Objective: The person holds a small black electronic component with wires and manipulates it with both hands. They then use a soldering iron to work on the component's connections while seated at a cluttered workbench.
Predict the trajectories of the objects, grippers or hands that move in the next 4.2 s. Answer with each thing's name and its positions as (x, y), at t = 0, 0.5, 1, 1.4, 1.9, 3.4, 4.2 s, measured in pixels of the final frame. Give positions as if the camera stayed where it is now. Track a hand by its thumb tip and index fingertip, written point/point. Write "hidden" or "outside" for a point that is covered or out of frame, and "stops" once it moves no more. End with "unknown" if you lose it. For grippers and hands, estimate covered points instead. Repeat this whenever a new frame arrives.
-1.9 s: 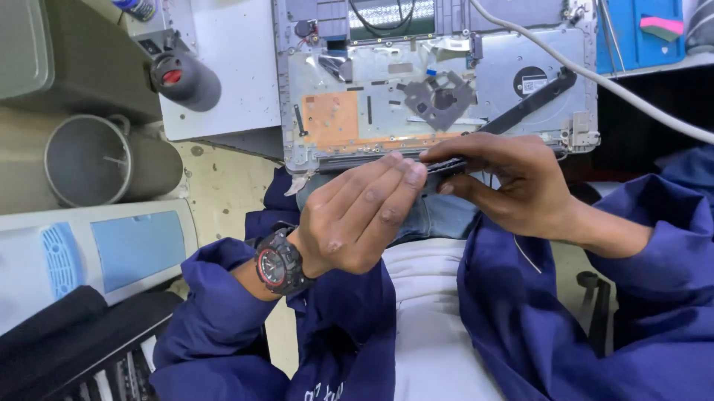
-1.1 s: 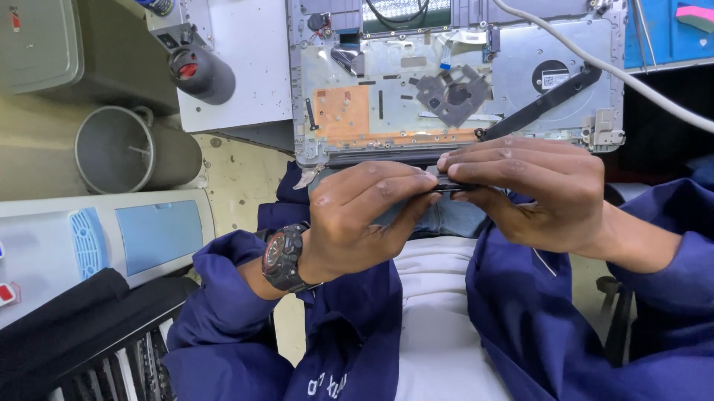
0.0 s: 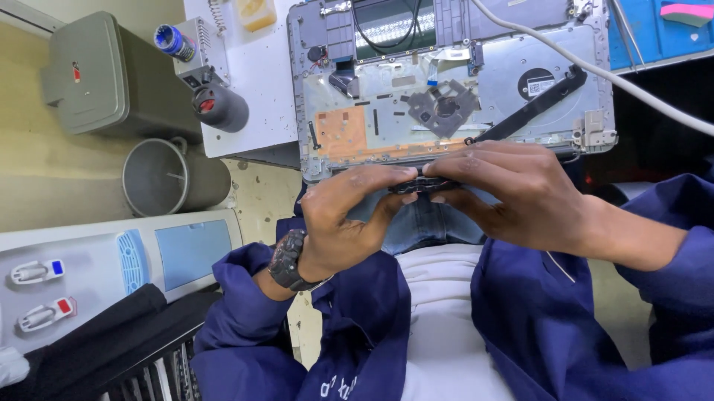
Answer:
small black wired electronic component: (425, 184) (424, 184) (424, 188) (430, 191) (428, 178) (424, 176) (435, 162)
left hand: (413, 193)/(409, 176) (411, 188)/(407, 179) (411, 197)/(407, 190) (415, 200)/(410, 189) (402, 185)/(405, 176) (419, 206)/(413, 160) (411, 170)/(406, 152)
right hand: (436, 200)/(433, 172) (435, 197)/(431, 174) (445, 191)/(429, 175) (434, 201)/(425, 173) (434, 195)/(427, 159) (439, 172)/(434, 160) (453, 158)/(450, 146)

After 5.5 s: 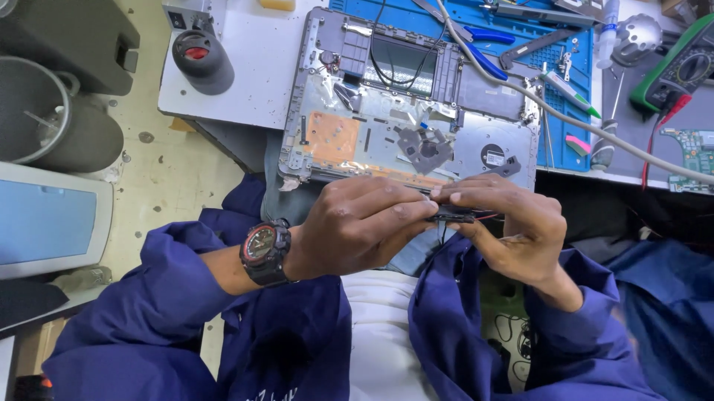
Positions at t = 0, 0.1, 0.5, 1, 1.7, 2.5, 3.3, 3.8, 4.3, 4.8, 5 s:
small black wired electronic component: (453, 213) (452, 217) (448, 223) (445, 226) (430, 209) (430, 211) (432, 212) (429, 215) (426, 212) (429, 199) (432, 193)
left hand: (434, 223)/(433, 209) (432, 224)/(432, 212) (438, 229)/(437, 215) (418, 229)/(431, 220) (421, 216)/(423, 189) (421, 242)/(428, 184) (420, 243)/(431, 182) (421, 244)/(429, 185) (422, 233)/(434, 184) (418, 217)/(429, 184) (416, 212)/(425, 181)
right hand: (452, 222)/(451, 200) (443, 233)/(447, 207) (444, 221)/(439, 210) (440, 228)/(441, 210) (436, 241)/(442, 199) (432, 224)/(444, 196) (440, 225)/(453, 198) (438, 226)/(446, 205) (436, 223)/(444, 200) (428, 206)/(430, 198) (432, 212)/(444, 191)

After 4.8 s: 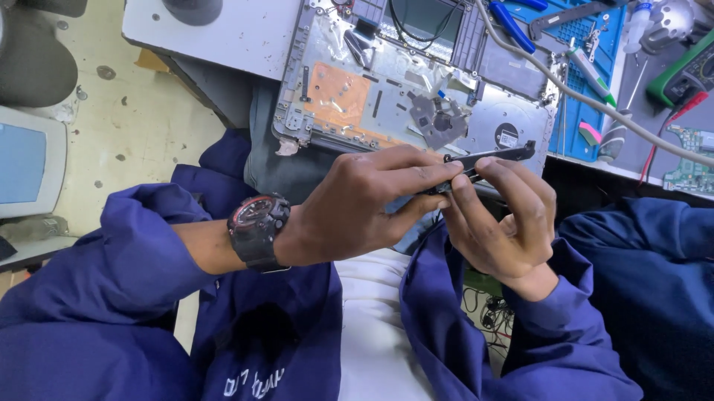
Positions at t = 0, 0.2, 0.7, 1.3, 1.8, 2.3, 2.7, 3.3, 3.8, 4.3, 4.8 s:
small black wired electronic component: (455, 180) (460, 174) (464, 176) (461, 180) (461, 189) (475, 180) (444, 168) (454, 161) stops
left hand: (438, 198)/(459, 164) (438, 194)/(454, 160) (437, 190)/(454, 152) (435, 191)/(454, 151) (426, 190)/(447, 168) (444, 182)/(429, 145) (447, 184)/(435, 141) (437, 167)/(444, 136) (438, 168)/(443, 137) (444, 198)/(450, 147) (443, 196)/(448, 151)
right hand: (452, 188)/(458, 180) (455, 195)/(477, 174) (471, 194)/(494, 177) (470, 194)/(494, 180) (450, 201)/(468, 175) (474, 179)/(496, 178) (434, 207)/(456, 176) (486, 180)/(490, 161) (495, 161)/(509, 139) (477, 161)/(477, 135) (456, 159)/(460, 136)

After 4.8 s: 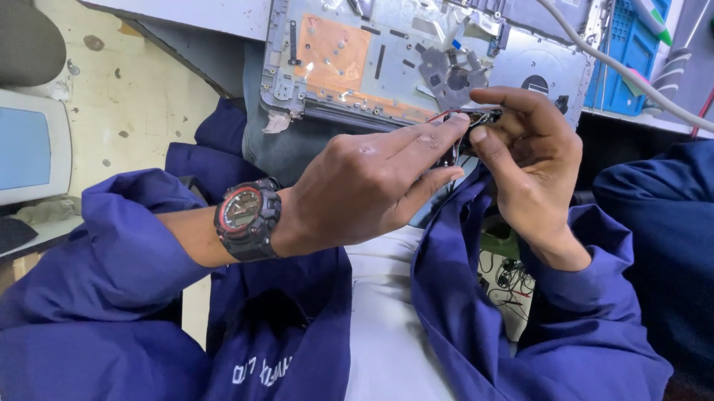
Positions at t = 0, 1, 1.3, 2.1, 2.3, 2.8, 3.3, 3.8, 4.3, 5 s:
small black wired electronic component: (471, 129) (468, 133) (469, 132) (472, 134) (472, 134) (472, 132) (471, 132) (468, 120) (511, 78) (476, 50)
left hand: (457, 173)/(464, 118) (463, 178)/(466, 131) (462, 177)/(466, 126) (463, 183)/(468, 133) (464, 183)/(468, 133) (462, 177)/(466, 130) (459, 179)/(470, 136) (446, 135)/(465, 93) (478, 100)/(489, 42) (466, 38)/outside
right hand: (473, 125)/(478, 97) (480, 126)/(472, 113) (481, 132)/(469, 115) (480, 130)/(473, 119) (480, 131)/(471, 120) (473, 136)/(468, 111) (467, 130)/(465, 117) (477, 117)/(488, 89) (519, 72)/(532, 35) (478, 55)/(475, 36)

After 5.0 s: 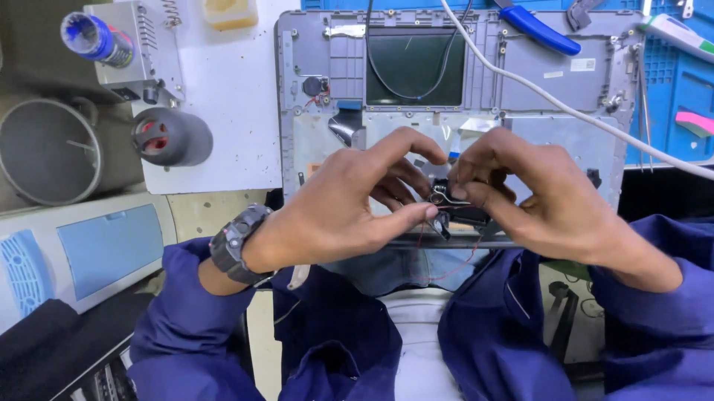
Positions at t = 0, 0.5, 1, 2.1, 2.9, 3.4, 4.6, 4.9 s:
small black wired electronic component: (455, 206) (436, 165) (440, 158) (432, 175) (432, 177) (435, 181) stops
left hand: (436, 216)/(443, 164) (418, 170)/(428, 140) (423, 169)/(426, 140) (424, 187)/(433, 155) (420, 185)/(432, 157) (425, 186)/(434, 160) (424, 182)/(435, 128) (426, 180)/(434, 125)
right hand: (466, 191)/(459, 177) (456, 176)/(465, 161) (470, 161)/(466, 160) (439, 174)/(452, 174) (435, 177)/(452, 171) (432, 172)/(444, 161) (430, 177)/(444, 175) (430, 172)/(446, 174)

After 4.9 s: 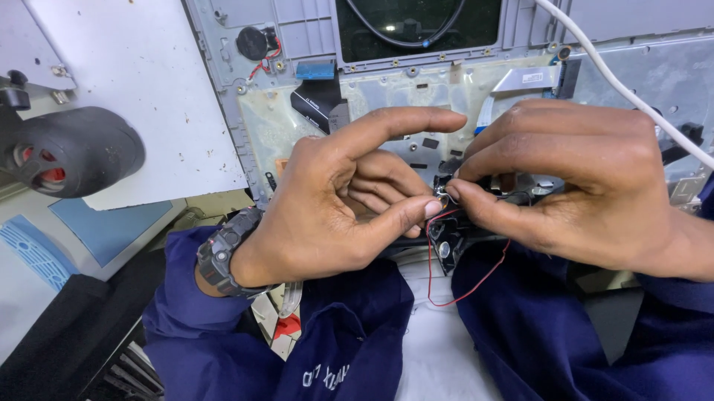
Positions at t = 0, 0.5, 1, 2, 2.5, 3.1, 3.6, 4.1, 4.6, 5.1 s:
small black wired electronic component: (450, 212) (448, 211) (448, 211) (451, 209) (449, 211) (449, 210) (454, 201) (464, 185) (453, 192) (451, 201)
left hand: (440, 207)/(451, 119) (439, 205)/(449, 114) (440, 206)/(449, 116) (447, 207)/(456, 123) (444, 206)/(459, 123) (443, 202)/(455, 123) (447, 200)/(449, 118) (443, 195)/(452, 170) (441, 197)/(451, 166) (440, 198)/(449, 180)
right hand: (446, 186)/(469, 185) (448, 196)/(466, 179) (447, 186)/(467, 184) (448, 195)/(471, 181) (450, 190)/(469, 183) (452, 193)/(471, 186) (459, 195)/(480, 172) (456, 193)/(497, 193) (460, 187)/(482, 188) (453, 189)/(481, 198)

